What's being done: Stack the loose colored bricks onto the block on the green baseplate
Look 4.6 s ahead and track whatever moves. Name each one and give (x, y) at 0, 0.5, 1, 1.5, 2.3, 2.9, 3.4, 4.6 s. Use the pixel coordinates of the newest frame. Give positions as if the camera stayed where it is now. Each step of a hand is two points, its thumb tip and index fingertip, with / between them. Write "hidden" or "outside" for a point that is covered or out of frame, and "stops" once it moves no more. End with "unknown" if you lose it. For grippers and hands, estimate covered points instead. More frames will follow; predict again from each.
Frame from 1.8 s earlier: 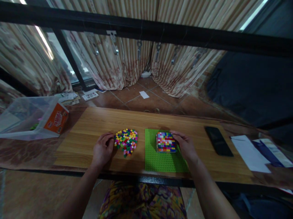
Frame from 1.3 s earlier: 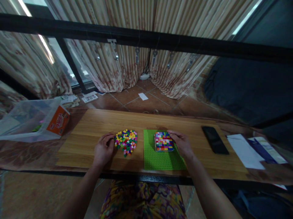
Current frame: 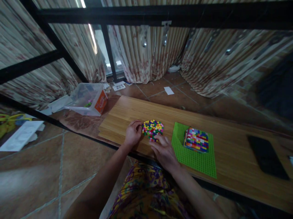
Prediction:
small green brick: (150, 140) (150, 137) (198, 142) (212, 133) (207, 132) hidden hidden hidden
right hand: (153, 146)/(148, 144) (150, 141)/(148, 142) (201, 146)/(198, 143) (213, 134)/(211, 134) (209, 132)/(205, 131) (208, 134)/(203, 131) (191, 144)/(188, 140) (197, 142)/(192, 140)

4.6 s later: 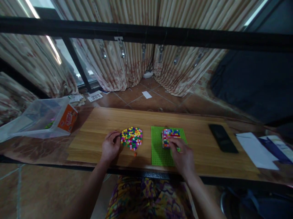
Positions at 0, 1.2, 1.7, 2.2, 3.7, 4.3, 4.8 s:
small orange brick: (136, 154) (136, 154) (136, 154) (136, 154) (134, 155) (174, 141) (175, 134)
small green brick: (169, 141) (175, 133) (174, 134) (176, 135) hidden hidden hidden
right hand: (171, 142)/(167, 141) (176, 133)/(174, 133) (175, 134)/(173, 134) (178, 137)/(175, 135) (134, 155)/(137, 155) (174, 142)/(173, 141) (176, 132)/(175, 133)

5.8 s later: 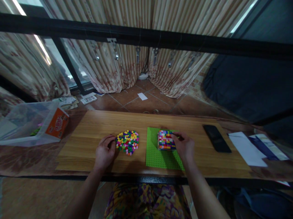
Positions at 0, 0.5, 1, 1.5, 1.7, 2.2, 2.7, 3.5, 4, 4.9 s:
small pink brick: hidden hidden hidden (130, 155) (130, 155) (127, 153) (156, 142) (171, 135) (172, 131) hidden
right hand: (172, 134)/(173, 134) (171, 133)/(173, 132) (170, 133)/(173, 131) (171, 134)/(173, 131) (152, 149)/(150, 146) (129, 155)/(127, 156) (158, 145)/(155, 144) (172, 135)/(170, 134) (173, 131)/(172, 128) (171, 131)/(169, 130)

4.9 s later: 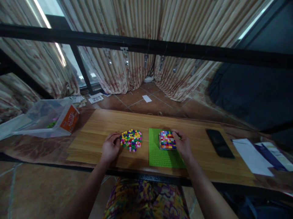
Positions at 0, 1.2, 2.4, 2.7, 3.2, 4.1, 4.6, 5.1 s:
small pink brick: (134, 151) (134, 151) (163, 145) (180, 139) (178, 137) hidden hidden hidden
right hand: (174, 133)/(171, 132) (134, 152)/(133, 151) (166, 147)/(164, 144) (181, 139)/(181, 137) (178, 136)/(179, 134) (179, 136)/(178, 131) (177, 135)/(180, 128) (177, 132)/(175, 132)

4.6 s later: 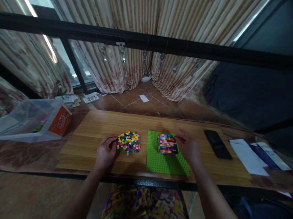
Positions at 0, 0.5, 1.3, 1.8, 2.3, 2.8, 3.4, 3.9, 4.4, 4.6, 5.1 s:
small green brick: hidden hidden (136, 152) (136, 152) (139, 154) (173, 153) (181, 143) (176, 139) (175, 138) (174, 138) (179, 138)
right hand: (177, 137)/(179, 130) (176, 134)/(174, 134) (178, 136)/(175, 135) (139, 156)/(136, 154) (142, 156)/(139, 155) (175, 155)/(172, 151) (182, 145)/(178, 143) (178, 141)/(174, 140) (177, 140)/(174, 139) (176, 141)/(173, 139) (179, 139)/(178, 139)

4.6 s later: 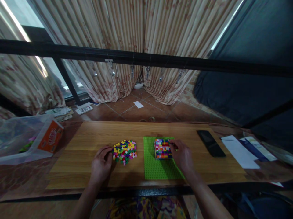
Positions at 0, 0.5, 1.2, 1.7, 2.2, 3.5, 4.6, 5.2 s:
right hand: (171, 145)/(168, 143) (173, 143)/(173, 142) (171, 141)/(171, 141) (174, 142)/(172, 140) (174, 145)/(171, 142) (173, 142)/(171, 133) (169, 144)/(165, 140) (135, 158)/(134, 154)

